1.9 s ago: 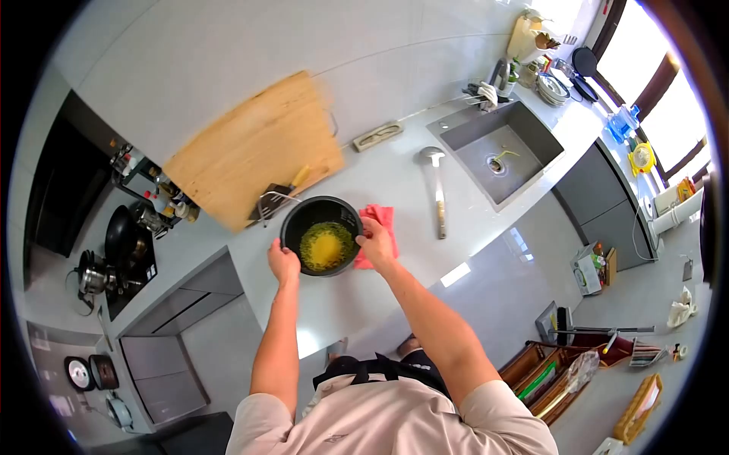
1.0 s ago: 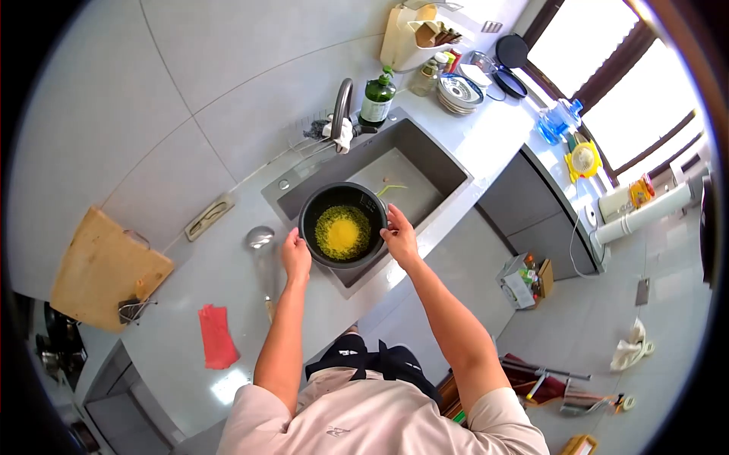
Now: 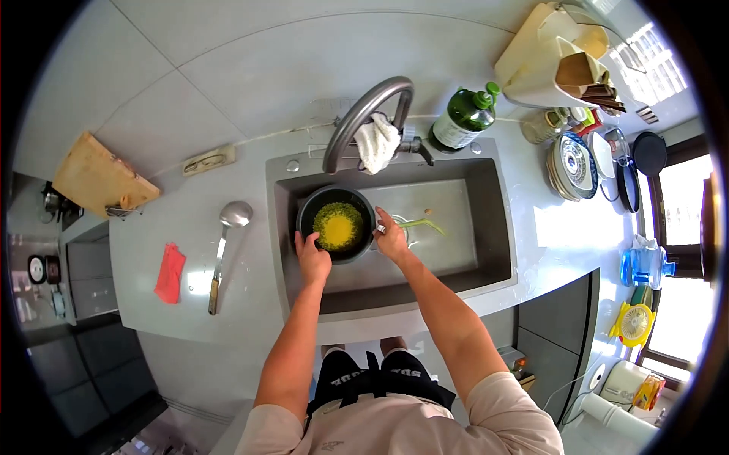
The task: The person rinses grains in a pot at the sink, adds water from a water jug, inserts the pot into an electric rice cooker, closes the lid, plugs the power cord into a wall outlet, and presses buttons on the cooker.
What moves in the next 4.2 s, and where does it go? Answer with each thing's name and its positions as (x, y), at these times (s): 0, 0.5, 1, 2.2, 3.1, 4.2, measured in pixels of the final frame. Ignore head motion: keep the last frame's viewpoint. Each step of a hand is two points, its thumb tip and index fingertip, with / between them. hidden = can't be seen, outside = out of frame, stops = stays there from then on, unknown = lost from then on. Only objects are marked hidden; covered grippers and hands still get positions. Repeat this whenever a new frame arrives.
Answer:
black and copper inner pot: (336, 224) (340, 224) (340, 224) (332, 228) (338, 228) (338, 250)
left hand: (317, 252)/(318, 235) (410, 167)/(404, 154) (414, 162)/(402, 148) (318, 254)/(310, 241) (299, 242)/(299, 231) (291, 236)/(292, 226)
right hand: (377, 230)/(378, 206) (422, 189)/(429, 160) (431, 186)/(437, 158) (376, 232)/(371, 217) (384, 219)/(385, 213) (389, 223)/(391, 218)

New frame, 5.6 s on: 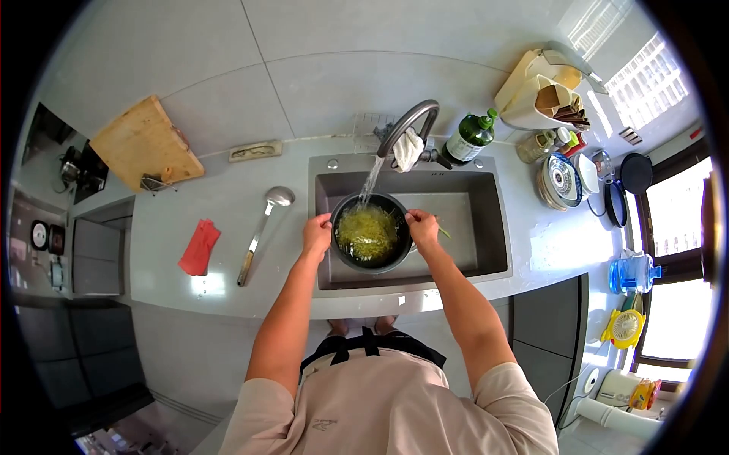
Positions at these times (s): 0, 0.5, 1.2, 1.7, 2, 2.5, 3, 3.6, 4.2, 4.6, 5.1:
black and copper inner pot: (370, 233) (369, 231) (366, 224) (366, 226) (370, 222) (369, 219) (369, 219) (368, 220) (378, 227) (386, 226) (379, 239)
left hand: (328, 221)/(329, 214) (324, 224)/(327, 219) (329, 225)/(328, 215) (334, 241)/(327, 228) (398, 232)/(398, 214) (429, 188)/(427, 162) (423, 192)/(421, 165) (339, 235)/(328, 218) (338, 235)/(336, 231) (335, 234)/(333, 224) (332, 220)/(329, 211)
right hand: (407, 213)/(409, 211) (405, 214)/(406, 211) (403, 217)/(400, 208) (400, 219)/(397, 209) (425, 209)/(426, 196) (449, 185)/(453, 165) (445, 189)/(448, 169) (397, 213)/(397, 209) (413, 221)/(414, 216) (423, 221)/(423, 211) (418, 208)/(422, 199)

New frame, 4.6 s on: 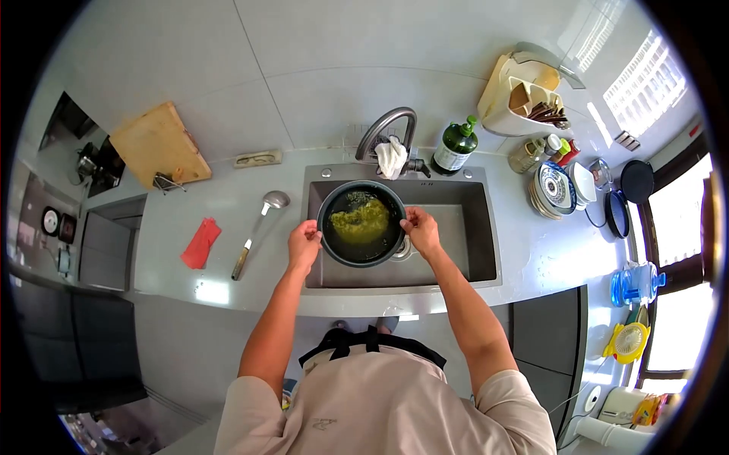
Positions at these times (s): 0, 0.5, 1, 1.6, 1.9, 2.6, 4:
black and copper inner pot: (362, 223) (351, 231) (346, 232) (340, 221) (342, 223) (345, 226) (332, 234)
left hand: (319, 232)/(318, 223) (314, 216)/(312, 208) (317, 209)/(314, 201) (311, 204)/(307, 201) (311, 205)/(308, 200) (313, 211)/(309, 205) (300, 222)/(297, 218)
right hand: (403, 223)/(404, 214) (393, 207)/(398, 200) (388, 209)/(394, 207) (386, 204)/(391, 200) (388, 205)/(392, 201) (394, 210)/(399, 204) (387, 221)/(392, 216)

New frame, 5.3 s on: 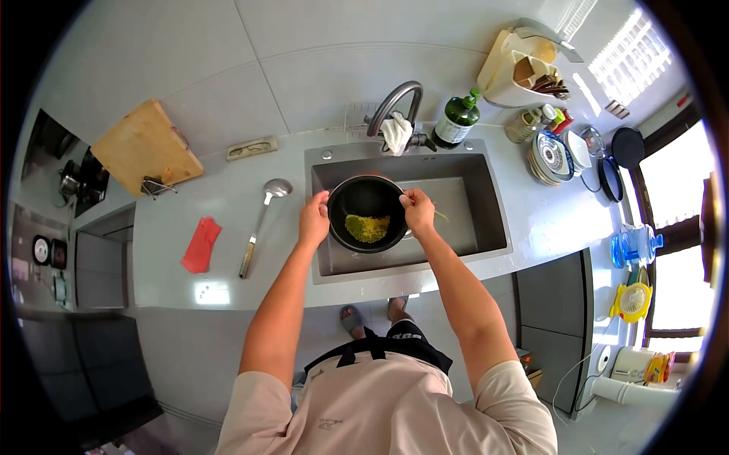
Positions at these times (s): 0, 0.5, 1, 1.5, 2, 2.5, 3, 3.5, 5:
left hand: (322, 208)/(325, 193) (338, 224)/(335, 208) (339, 218)/(332, 204) (415, 171)/(416, 148) (417, 163)/(414, 140) (419, 163)/(413, 140) (417, 164)/(412, 141) (419, 167)/(413, 142) (396, 187)/(391, 164)
right hand: (402, 198)/(404, 197) (394, 202)/(396, 204) (390, 199)/(389, 197) (433, 159)/(431, 150) (436, 158)/(435, 148) (437, 157)/(436, 147) (443, 160)/(443, 150) (444, 158)/(448, 146) (428, 177)/(428, 163)

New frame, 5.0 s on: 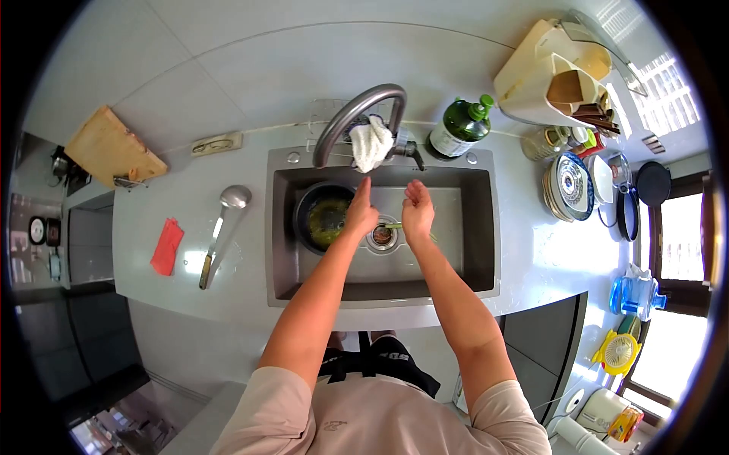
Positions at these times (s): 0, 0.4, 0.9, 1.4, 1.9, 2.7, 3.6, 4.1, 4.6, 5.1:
black and copper inner pot: (323, 216) (332, 218) (330, 232) (336, 236) (331, 245) (336, 241) (326, 237) (318, 234) (330, 236) (331, 237)
left hand: (369, 207)/(366, 177) (308, 235)/(293, 214) (289, 241)/(286, 229) (284, 243)/(287, 230) (279, 247)/(281, 237) (281, 244)/(282, 232) (269, 245)/(269, 231) (260, 240)/(263, 228) (272, 242)/(275, 229) (276, 243)/(276, 229)
right hand: (409, 201)/(413, 181) (367, 211)/(369, 199) (364, 230)/(368, 223) (377, 240)/(382, 231) (376, 249)/(382, 240) (381, 252)/(386, 244) (373, 250)/(379, 240) (370, 246)/(373, 239) (377, 243)/(386, 233) (381, 247)/(386, 237)

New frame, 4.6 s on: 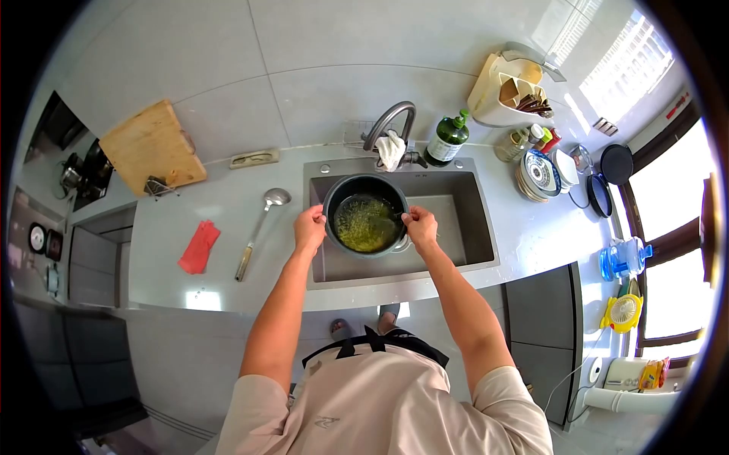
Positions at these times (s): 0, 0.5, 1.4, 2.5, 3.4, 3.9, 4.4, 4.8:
black and copper inner pot: (366, 215) (368, 214) (368, 219) (363, 207) (348, 205) (342, 206) (338, 203) (335, 200)
left hand: (323, 216)/(325, 207) (325, 218)/(325, 208) (330, 209)/(327, 198) (324, 199)/(320, 191) (310, 203)/(305, 200) (303, 207)/(297, 206) (298, 208)/(290, 209) (295, 207)/(287, 209)
right hand: (403, 216)/(408, 210) (407, 214)/(409, 208) (403, 197)/(406, 193) (401, 189)/(403, 182) (389, 197)/(393, 190) (386, 200)/(389, 193) stops

